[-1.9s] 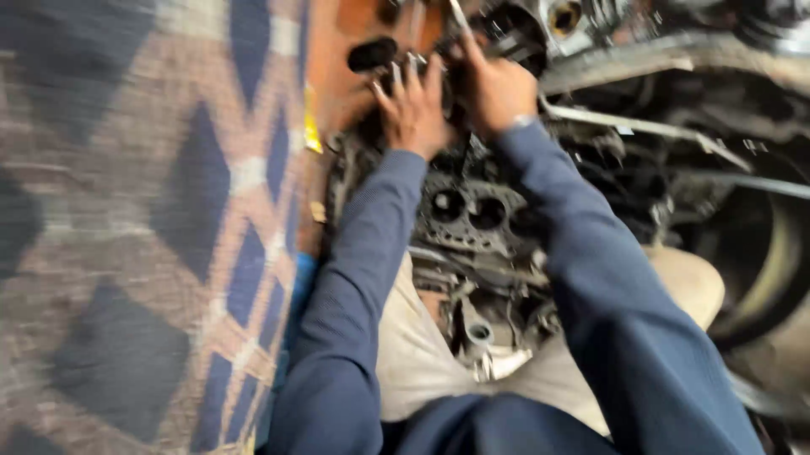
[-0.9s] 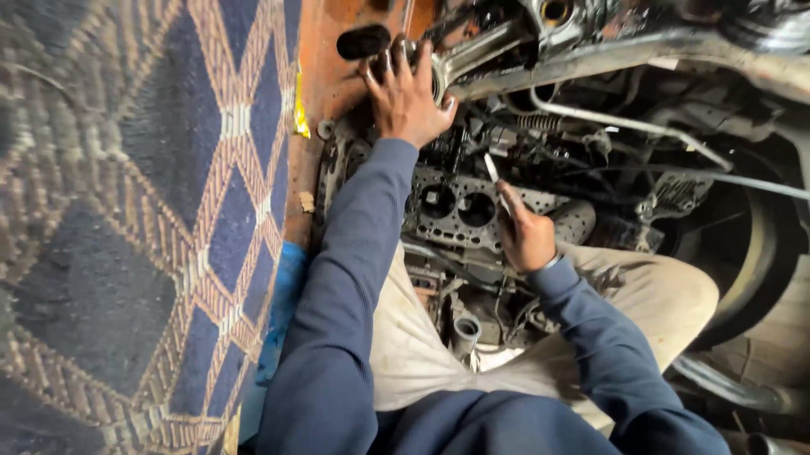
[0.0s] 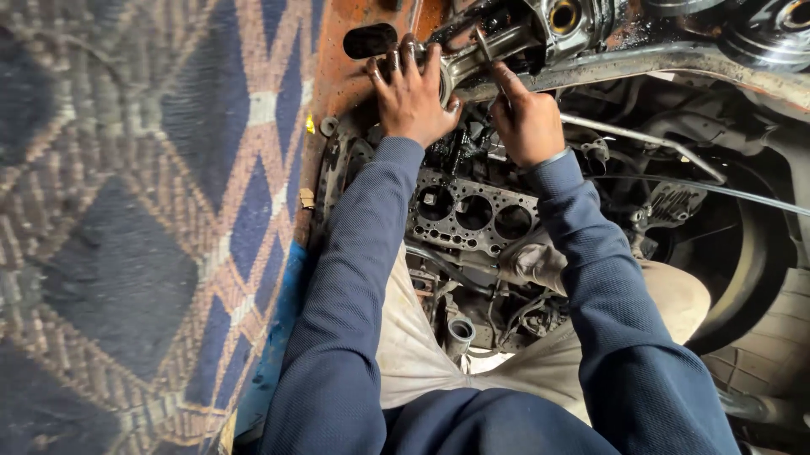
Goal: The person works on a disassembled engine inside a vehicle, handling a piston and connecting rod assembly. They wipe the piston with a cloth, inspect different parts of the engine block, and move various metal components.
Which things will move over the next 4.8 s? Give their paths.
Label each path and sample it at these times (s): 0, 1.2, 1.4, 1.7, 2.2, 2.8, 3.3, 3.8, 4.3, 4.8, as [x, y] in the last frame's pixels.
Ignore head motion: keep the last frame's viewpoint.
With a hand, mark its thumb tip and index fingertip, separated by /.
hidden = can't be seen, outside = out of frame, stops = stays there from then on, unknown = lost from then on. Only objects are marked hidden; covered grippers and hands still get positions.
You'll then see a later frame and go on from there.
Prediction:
piston with connecting rod: [521, 33] [518, 41] [525, 42] [520, 36] [538, 40] [528, 30] [526, 35] [529, 32] [527, 24] [528, 38]
thin metal file: [487, 53] [479, 32] [478, 30] [470, 15] [486, 20] [479, 25] [477, 21] [477, 19] outside [474, 23]
left hand: [457, 99]/[430, 40] [453, 115]/[432, 44] [455, 109]/[432, 41] [451, 115]/[430, 42] [460, 118]/[449, 49] [451, 113]/[432, 40] [449, 117]/[433, 51] [451, 119]/[434, 46] [445, 115]/[428, 45] [449, 112]/[429, 43]
right hand: [499, 102]/[498, 57] [489, 93]/[490, 40] [491, 91]/[491, 36] [487, 90]/[483, 33] [496, 90]/[494, 34] [480, 103]/[489, 42] [485, 102]/[491, 44] [491, 101]/[492, 42] [477, 88]/[480, 23] [474, 78]/[473, 20]

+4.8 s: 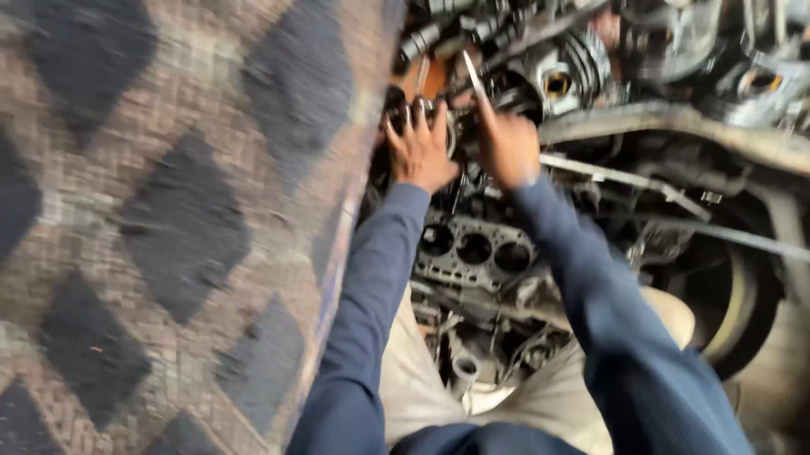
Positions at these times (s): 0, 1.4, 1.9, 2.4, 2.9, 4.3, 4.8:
piston with connecting rod: [525, 95] [521, 95] [521, 95] [521, 95] [516, 96] [583, 82] [585, 79]
thin metal file: [476, 81] [481, 222] [481, 219] [484, 214] [494, 208] [565, 169] [580, 170]
left hand: [455, 156]/[436, 98] [488, 162]/[475, 102] [481, 164]/[444, 107] [469, 173]/[424, 96] [442, 175]/[407, 94] [507, 95]/[540, 44] unknown
right hand: [478, 127]/[475, 79] [486, 248]/[489, 215] [488, 247]/[489, 215] [488, 240]/[492, 211] [494, 235]/[501, 204] [553, 195]/[566, 173] [565, 195]/[581, 175]

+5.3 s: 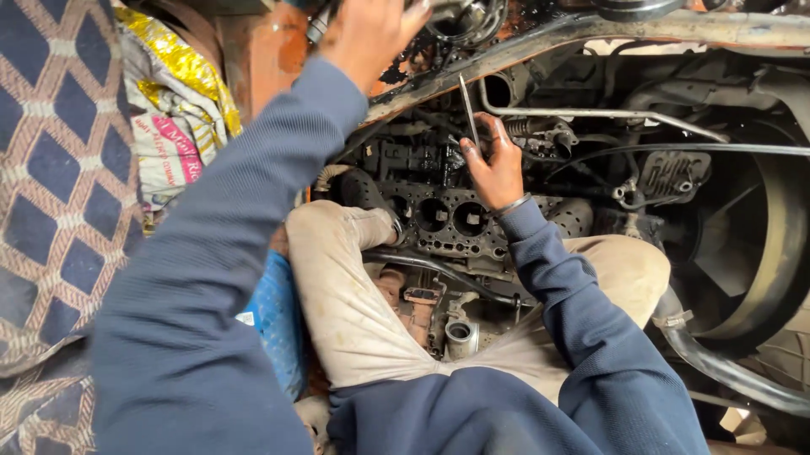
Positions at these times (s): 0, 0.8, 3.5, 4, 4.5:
piston with connecting rod: [462, 18] [391, 17] hidden [212, 370] [212, 370]
white cloth rag: hidden hidden hidden outside [638, 336]
left hand: [403, 16]/outside [349, 105]/[327, 20] [282, 155]/[303, 111] [298, 137]/[274, 99] [516, 436]/[439, 270]
right hand: [465, 141]/[475, 116] [458, 151]/[467, 129] outside outside [627, 286]/[623, 246]

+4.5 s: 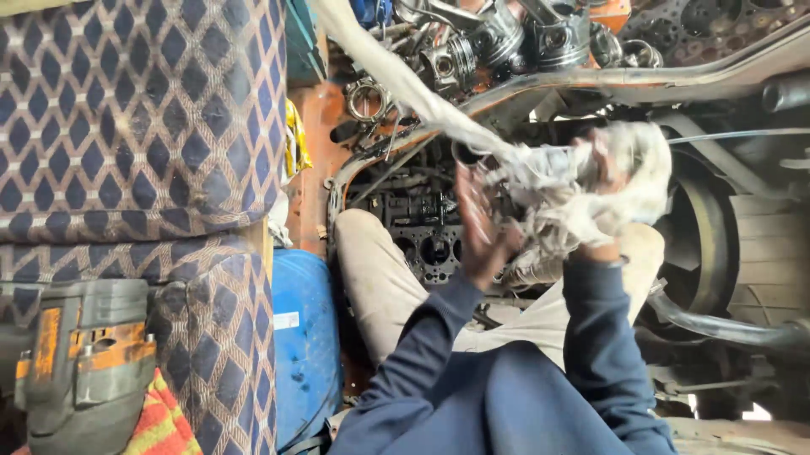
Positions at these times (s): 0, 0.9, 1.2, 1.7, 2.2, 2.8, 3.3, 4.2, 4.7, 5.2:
white cloth rag: [576, 190] [436, 206] [440, 188] [425, 167] [484, 182] [412, 199] [488, 142] [410, 147] [427, 158] [464, 220]
left hand: [519, 227]/[458, 166] [449, 183]/[441, 164] [459, 181]/[452, 163] [414, 156]/[420, 131] [367, 146]/[422, 103] [439, 176]/[453, 164] [477, 158]/[454, 122] [399, 166]/[418, 167] [429, 175]/[427, 159] [407, 236]/[458, 237]
right hand: [567, 184]/[560, 167] [534, 286]/[482, 264] [457, 134]/[451, 118] [444, 203]/[452, 163] [456, 170]/[459, 151] [413, 206]/[408, 190] [484, 155]/[472, 132] [415, 118]/[429, 102] [441, 220]/[432, 188] [478, 213]/[476, 207]

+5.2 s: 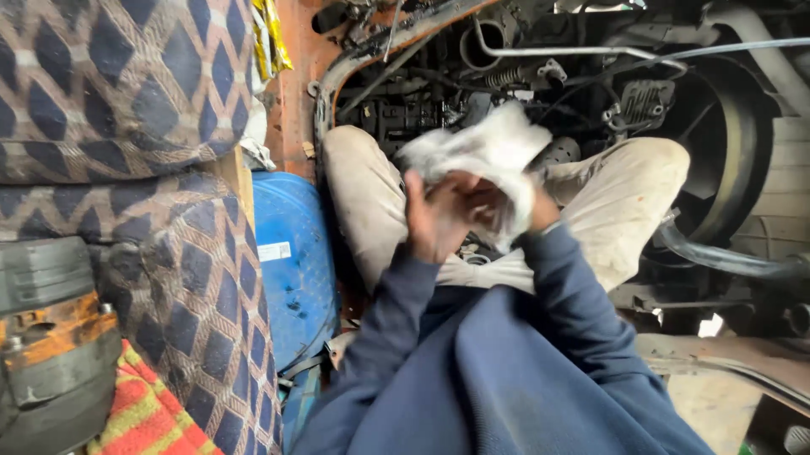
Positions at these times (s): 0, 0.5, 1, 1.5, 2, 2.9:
white cloth rag: [481, 154] [473, 163] [489, 59] [437, 193] [426, 180] [499, 192]
left hand: [411, 175]/[475, 178] [353, 121]/[380, 70] [426, 228]/[455, 160] [485, 262]/[484, 214] [452, 245]/[460, 218] [435, 197]/[393, 99]
right hand: [497, 144]/[494, 135] [479, 189]/[474, 170] [496, 73]/[487, 64] [467, 205]/[450, 168] [442, 217]/[430, 208] [510, 204]/[506, 174]

